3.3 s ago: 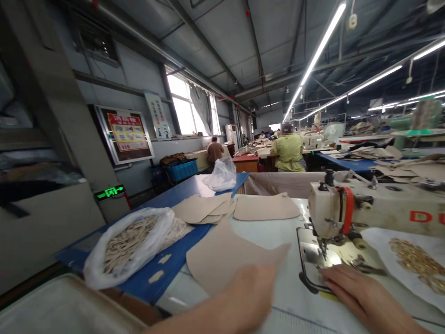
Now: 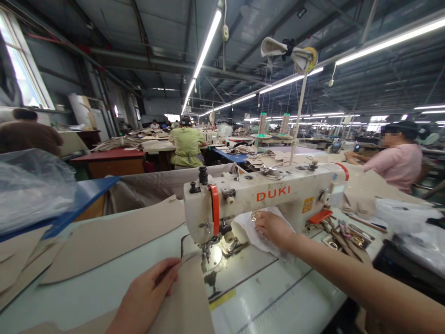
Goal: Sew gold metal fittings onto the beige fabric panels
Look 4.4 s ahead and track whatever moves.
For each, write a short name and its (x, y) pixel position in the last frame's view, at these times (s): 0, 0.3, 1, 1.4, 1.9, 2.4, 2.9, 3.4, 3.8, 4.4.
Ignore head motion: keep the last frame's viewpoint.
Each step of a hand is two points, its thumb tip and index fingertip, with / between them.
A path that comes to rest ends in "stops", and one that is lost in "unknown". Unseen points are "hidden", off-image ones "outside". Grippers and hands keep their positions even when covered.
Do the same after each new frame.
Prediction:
gold metal ring: (256, 220) (251, 231) (205, 286) (203, 288) (199, 285) (199, 283) (196, 289) (194, 294) (195, 289) (194, 297)
small beige fabric strip: (185, 261) (183, 265) (199, 289) (198, 290) (194, 286) (194, 285) (192, 291) (193, 297) (189, 293) (193, 303)
left hand: (179, 266)/(181, 267) (179, 274)/(185, 271) (192, 296)/(204, 294) (188, 297)/(200, 295) (185, 294)/(195, 296) (186, 294)/(195, 298) (188, 296)/(196, 303) (198, 299)/(193, 291) (197, 289)/(194, 289) (188, 309)/(188, 308)
right hand: (257, 228)/(259, 232) (250, 235)/(249, 237) (208, 285)/(209, 285) (199, 290)/(210, 285) (196, 295)/(203, 288) (201, 288)/(205, 286) (204, 296)/(197, 298) (194, 301)/(200, 294) (195, 289)/(199, 288) (192, 322)/(200, 298)

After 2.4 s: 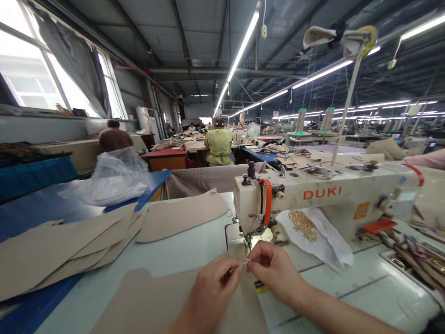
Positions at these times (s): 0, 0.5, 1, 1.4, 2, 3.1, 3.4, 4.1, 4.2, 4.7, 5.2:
beige fabric panel: (174, 306) (174, 306) (174, 306) (174, 306) (174, 306) (174, 306) (174, 306) (174, 306) (174, 306) (167, 321) (171, 327)
gold metal ring: (247, 263) (244, 268) (244, 271) (245, 267) (243, 274) (246, 268) (246, 271) (247, 269) (247, 269) (240, 267) (242, 267)
small beige fabric strip: (243, 263) (242, 269) (244, 274) (240, 269) (243, 278) (243, 272) (244, 274) (246, 270) stops
left hand: (238, 269)/(245, 275) (239, 271)/(245, 279) (248, 276)/(242, 268) (247, 267)/(243, 267) (238, 283)/(239, 282) (243, 273)/(239, 273) (241, 277)/(241, 278) (245, 272)/(247, 279) (244, 273)/(247, 280) (229, 278)/(237, 265) (240, 274)/(244, 277)
right hand: (249, 268)/(252, 267) (252, 275)/(245, 275) (245, 276)/(248, 273) (247, 267)/(247, 267) (244, 293)/(249, 275) (250, 274)/(252, 275) (246, 274)/(249, 276) (251, 273)/(252, 279) (253, 273)/(253, 279) (252, 270)/(251, 271) (248, 270)/(251, 274)

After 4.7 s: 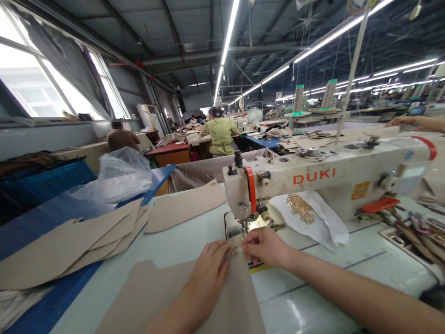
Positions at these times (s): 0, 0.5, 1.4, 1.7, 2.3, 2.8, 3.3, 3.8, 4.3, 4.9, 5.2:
beige fabric panel: (174, 297) (176, 302) (182, 301) (181, 295) (184, 292) (184, 292) (185, 291) (184, 294) (185, 289) (196, 265) (198, 263)
small beige fabric strip: (241, 250) (241, 251) (245, 255) (244, 252) (244, 249) (245, 250) (245, 249) (243, 248) (247, 244) (248, 230) (247, 228)
left hand: (225, 261)/(233, 249) (234, 257)/(239, 259) (236, 252)/(241, 261) (237, 253)/(240, 261) (239, 251)/(244, 258) (240, 250)/(245, 257) (239, 250)/(244, 257) (238, 254)/(246, 256) (243, 249)/(249, 251) (244, 233)/(250, 234) (243, 233)/(249, 233)
right hand: (247, 252)/(245, 254) (243, 253)/(245, 257) (261, 277)/(255, 275) (248, 281)/(251, 275) (247, 285)/(252, 286) (248, 285)/(253, 287) (247, 286)/(252, 287) (247, 273)/(248, 271) (249, 267)/(252, 264) (252, 247)/(251, 247) (252, 246)/(252, 246)

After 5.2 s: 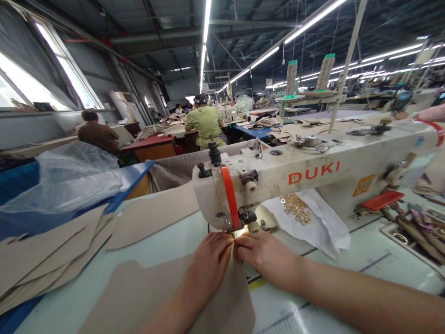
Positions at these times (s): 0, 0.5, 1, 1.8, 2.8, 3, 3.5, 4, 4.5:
beige fabric panel: (169, 292) (166, 308) (166, 304) (172, 299) hidden hidden (158, 213) (151, 222) (151, 222)
beige fabric panel: (33, 260) (33, 260) (33, 260) (33, 260) (33, 260) (33, 260) (33, 260) (33, 260) outside
small beige fabric strip: (234, 238) (234, 242) (235, 242) (235, 240) (221, 266) hidden hidden hidden hidden
right hand: (240, 259)/(240, 259) (240, 268)/(239, 264) (241, 272)/(242, 270) (241, 267)/(241, 267) (239, 293)/(235, 293) (237, 294)/(235, 296) (237, 287)/(235, 296) (235, 300)/(232, 307) (236, 301)/(232, 308)

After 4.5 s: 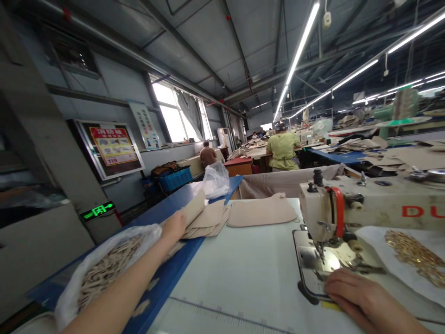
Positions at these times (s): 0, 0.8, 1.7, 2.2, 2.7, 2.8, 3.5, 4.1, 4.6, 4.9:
beige fabric panel: (189, 211) (246, 287) (251, 301) (252, 304) (257, 283) (261, 273) (252, 267) stops
gold metal ring: hidden hidden hidden hidden hidden hidden (389, 232) (380, 251) (328, 268) (317, 262)
small beige fabric strip: hidden hidden hidden hidden (226, 246) (285, 266) (306, 246) (312, 256) (320, 266) (313, 263)
left hand: (192, 215)/(191, 216) outside/(301, 287) (130, 258)/(125, 264) (127, 264)/(125, 257) (236, 256)/(236, 253) (282, 270)/(282, 263) (306, 248)/(305, 249) (311, 258)/(310, 254) (314, 267)/(318, 273) (312, 266)/(314, 272)
right hand: (331, 296)/(326, 301) (318, 316)/(303, 303) (312, 317)/(299, 305) (311, 314)/(299, 307) (309, 297)/(300, 290) (313, 291)/(301, 276) (403, 251)/(399, 256) (382, 250)/(381, 255) (337, 265)/(337, 265) (320, 261)/(323, 263)

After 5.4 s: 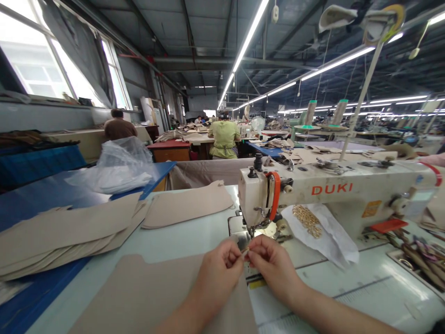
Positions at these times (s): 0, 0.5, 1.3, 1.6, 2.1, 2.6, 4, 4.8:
beige fabric panel: (167, 295) (167, 295) (167, 295) (167, 295) (167, 295) (167, 295) (187, 309) (193, 316)
gold metal ring: (247, 250) (248, 254) (248, 259) (246, 261) (247, 258) (245, 257) (243, 262) (249, 257)
small beige fabric strip: (244, 254) (245, 256) (244, 263) (243, 268) (246, 262) (245, 260) (250, 261) (253, 257)
left hand: (242, 259)/(239, 263) (247, 257)/(243, 257) (253, 261)/(245, 261) (240, 271)/(240, 269) (244, 265)/(238, 264) (246, 259)/(242, 257) (232, 284)/(235, 258) (248, 262)/(253, 270)
right hand: (246, 253)/(249, 253) (249, 255)/(246, 257) (248, 259)/(249, 260) (244, 278)/(248, 264) (252, 259)/(253, 264) (249, 258)/(251, 259) (249, 261)/(255, 263) (255, 260)/(257, 263)

